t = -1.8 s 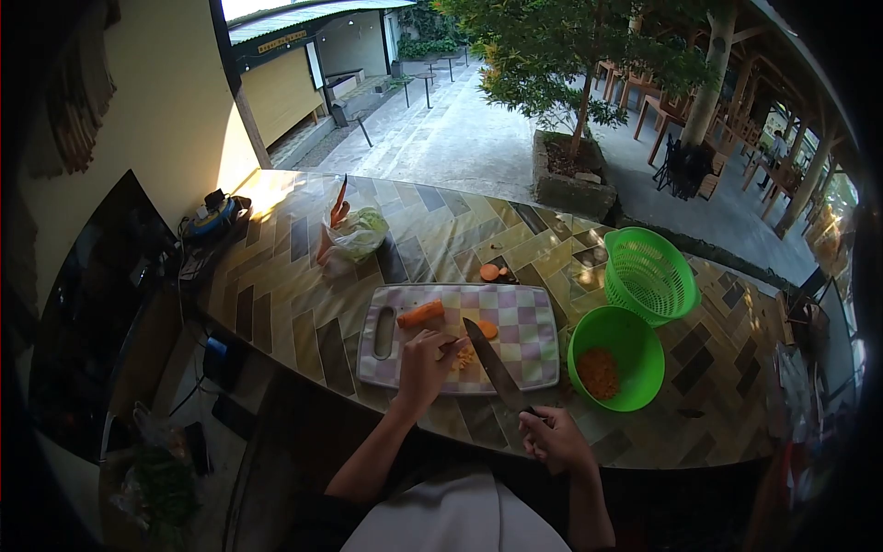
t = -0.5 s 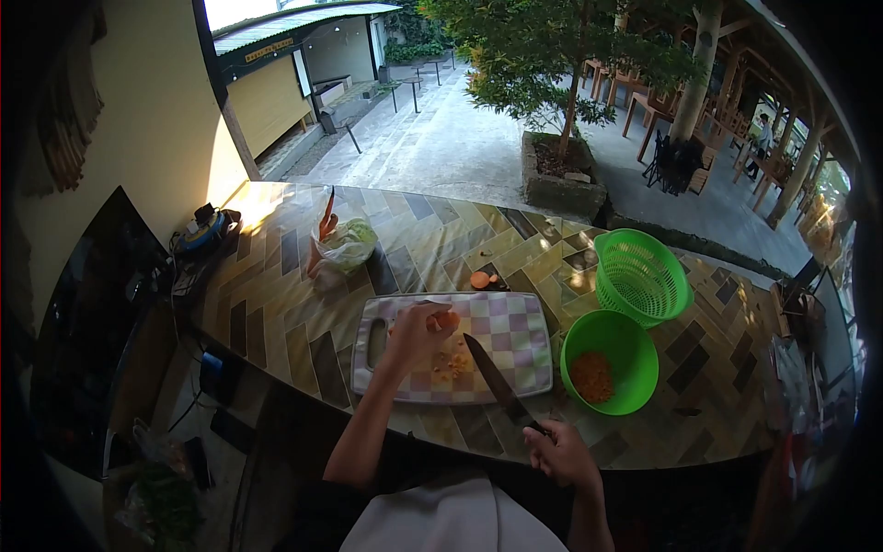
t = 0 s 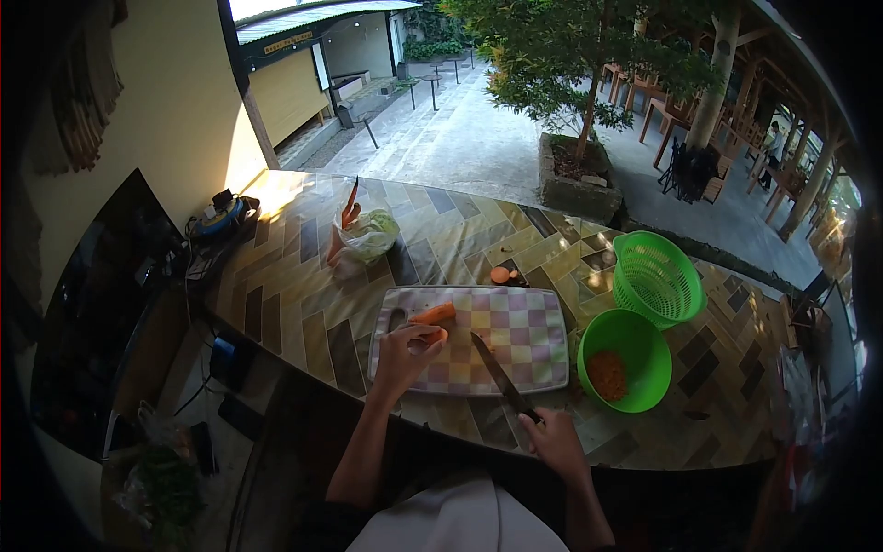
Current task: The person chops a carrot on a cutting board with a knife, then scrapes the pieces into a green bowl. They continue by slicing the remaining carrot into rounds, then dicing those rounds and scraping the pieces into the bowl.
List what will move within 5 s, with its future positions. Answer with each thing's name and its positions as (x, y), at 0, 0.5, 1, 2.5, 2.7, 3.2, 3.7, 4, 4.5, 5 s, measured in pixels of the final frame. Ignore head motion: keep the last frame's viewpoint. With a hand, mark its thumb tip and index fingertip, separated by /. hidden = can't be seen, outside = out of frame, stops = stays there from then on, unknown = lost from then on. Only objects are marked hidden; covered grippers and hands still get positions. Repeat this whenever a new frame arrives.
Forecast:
kitchen knife: (505, 384) (503, 370) (502, 363) (481, 354) stops
stack of carrot slices: (433, 337) (455, 358) (460, 349) stops
pile of diced carrot: (470, 360) (498, 345) stops
left hand: (442, 345)/(438, 329) (457, 365)/(458, 350) (465, 357)/(466, 347) (472, 352)/(475, 339) stops
right hand: (521, 417)/(527, 429) (513, 403)/(526, 410) (508, 403)/(519, 419) (481, 389)/(492, 396) (475, 387)/(490, 391) (482, 383)/(494, 391) (477, 378)/(490, 382) (485, 381)/(496, 390) (475, 382)/(485, 388) (477, 384)/(489, 390)

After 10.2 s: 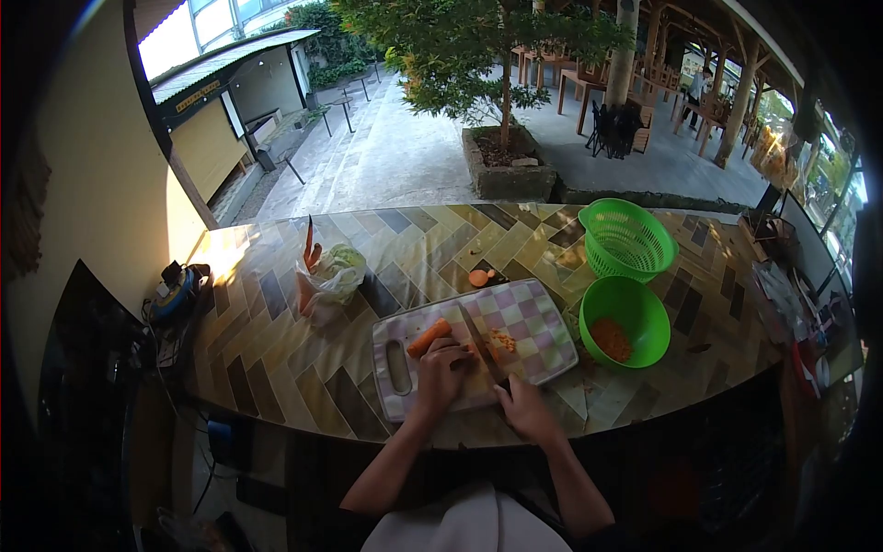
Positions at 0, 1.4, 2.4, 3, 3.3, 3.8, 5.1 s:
kitchen knife: (488, 360) (480, 360) (483, 365) (480, 359) (490, 364) (511, 376) (524, 387)
left hand: (470, 361)/(468, 353) (470, 358)/(468, 352) (466, 363)/(468, 352) (467, 363)/(467, 353) (470, 360)/(471, 350) (493, 364)/(498, 346) (457, 361)/(458, 351)
right hand: (493, 387)/(507, 390) (485, 388)/(498, 386) (492, 394)/(504, 396) (486, 389)/(499, 388) (503, 396)/(517, 395) (518, 410)/(532, 396) (542, 414)/(553, 412)

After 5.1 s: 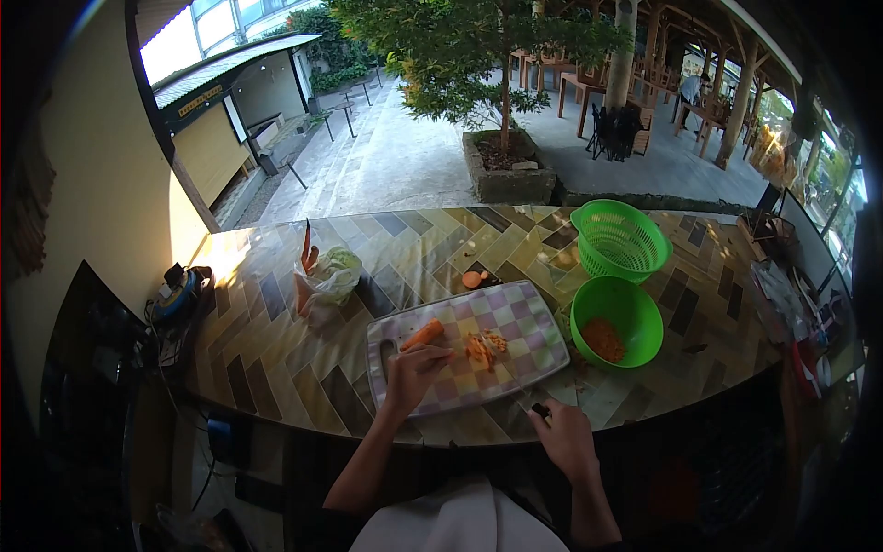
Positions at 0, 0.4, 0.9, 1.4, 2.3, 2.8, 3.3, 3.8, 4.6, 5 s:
kitchen knife: (513, 386) (506, 384) (505, 394) (530, 379) (515, 387) (514, 391) (509, 379) (509, 389) (508, 390) (505, 380)
stack of carrot slices: (477, 352) (473, 360) (463, 365) (473, 351) stops
left hand: (447, 360)/(448, 350) (446, 364)/(446, 353) (448, 352)/(447, 340) (478, 352)/(484, 340) (469, 364)/(475, 354) stops
right hand: (531, 413)/(543, 412) (524, 413)/(538, 414) (524, 423)/(537, 421) (549, 417)/(554, 423) (536, 422)/(544, 423) (532, 426)/(544, 426) (529, 415)/(543, 419) (527, 427)/(542, 428) (528, 425)/(544, 426) (524, 418)/(540, 418)

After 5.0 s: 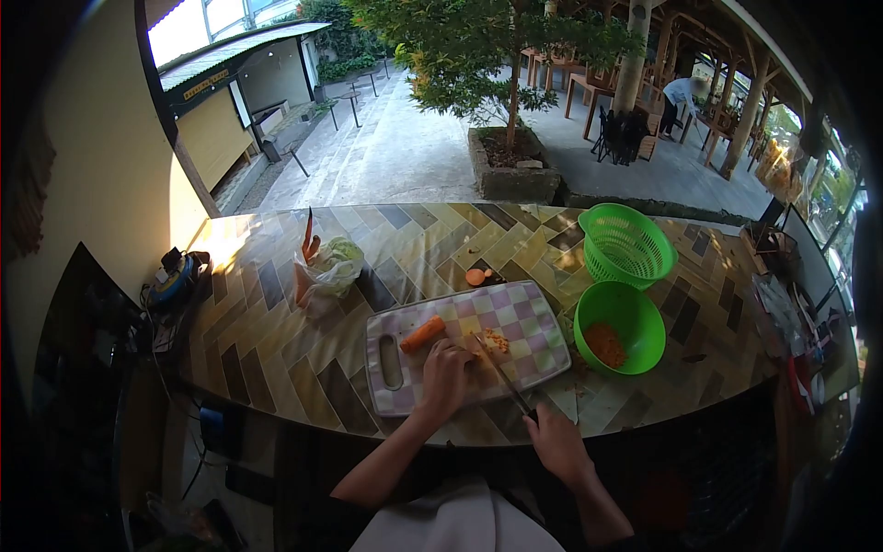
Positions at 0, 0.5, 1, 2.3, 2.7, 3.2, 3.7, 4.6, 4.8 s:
kitchen knife: (506, 381) (509, 389) (506, 393) (506, 386) (526, 381) (522, 382) (513, 383) (497, 393) (513, 383)
stack of carrot slices: (472, 356) (470, 356) (466, 359) (465, 361) (478, 354) (459, 372) (457, 373) (446, 371) (450, 368)
left hand: (468, 365)/(473, 357) (467, 364)/(471, 356) (463, 362)/(469, 354) (465, 362)/(469, 357) (485, 352)/(483, 347) (455, 354)/(458, 343) (444, 372)/(458, 362) (435, 371)/(438, 360) (451, 365)/(456, 357)
right hand: (524, 420)/(539, 421) (525, 425)/(541, 426) (526, 430)/(541, 430) (527, 421)/(544, 424) (543, 418)/(558, 421) (535, 413)/(551, 416) (530, 419)/(546, 422) (519, 429)/(533, 432) (532, 420)/(548, 427)

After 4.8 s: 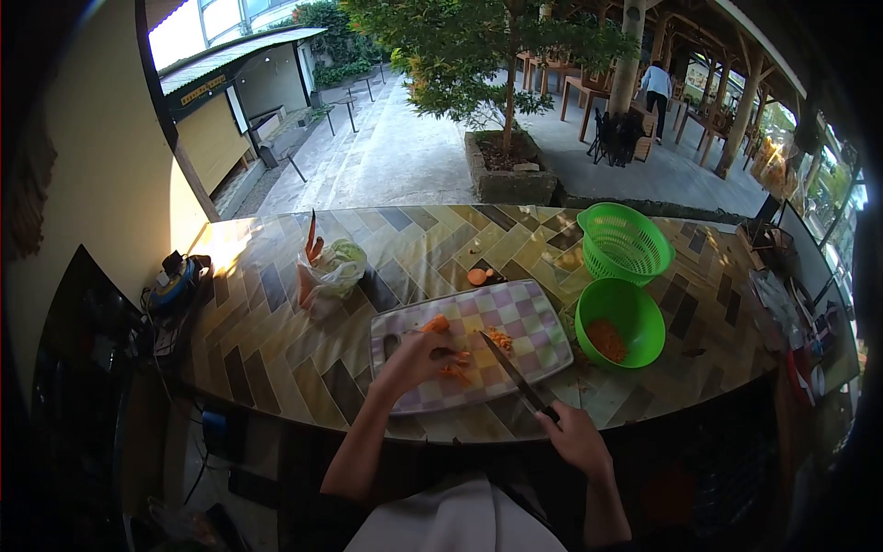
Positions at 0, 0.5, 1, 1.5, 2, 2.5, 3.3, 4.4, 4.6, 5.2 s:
kitchen knife: (517, 378) (520, 384) (524, 382) (526, 378) (538, 379) (535, 380) (512, 389) (506, 386) stops
stack of carrot slices: (455, 364) (460, 361) (467, 359) (478, 357) (491, 357) (491, 357) (476, 357) stops
left hand: (457, 361)/(461, 354) (454, 353)/(454, 352) (461, 359)/(467, 352) (476, 353)/(481, 344) (495, 340)/(501, 332) (487, 340)/(486, 331) (467, 361)/(474, 352) stops
right hand: (538, 415)/(553, 421) (540, 421)/(553, 426) (542, 417)/(553, 424) (543, 418)/(554, 427) (550, 416)/(555, 433) (550, 420)/(556, 436) (529, 423)/(544, 428) (518, 422)/(533, 426) (517, 415)/(531, 419) (519, 422)/(532, 426)

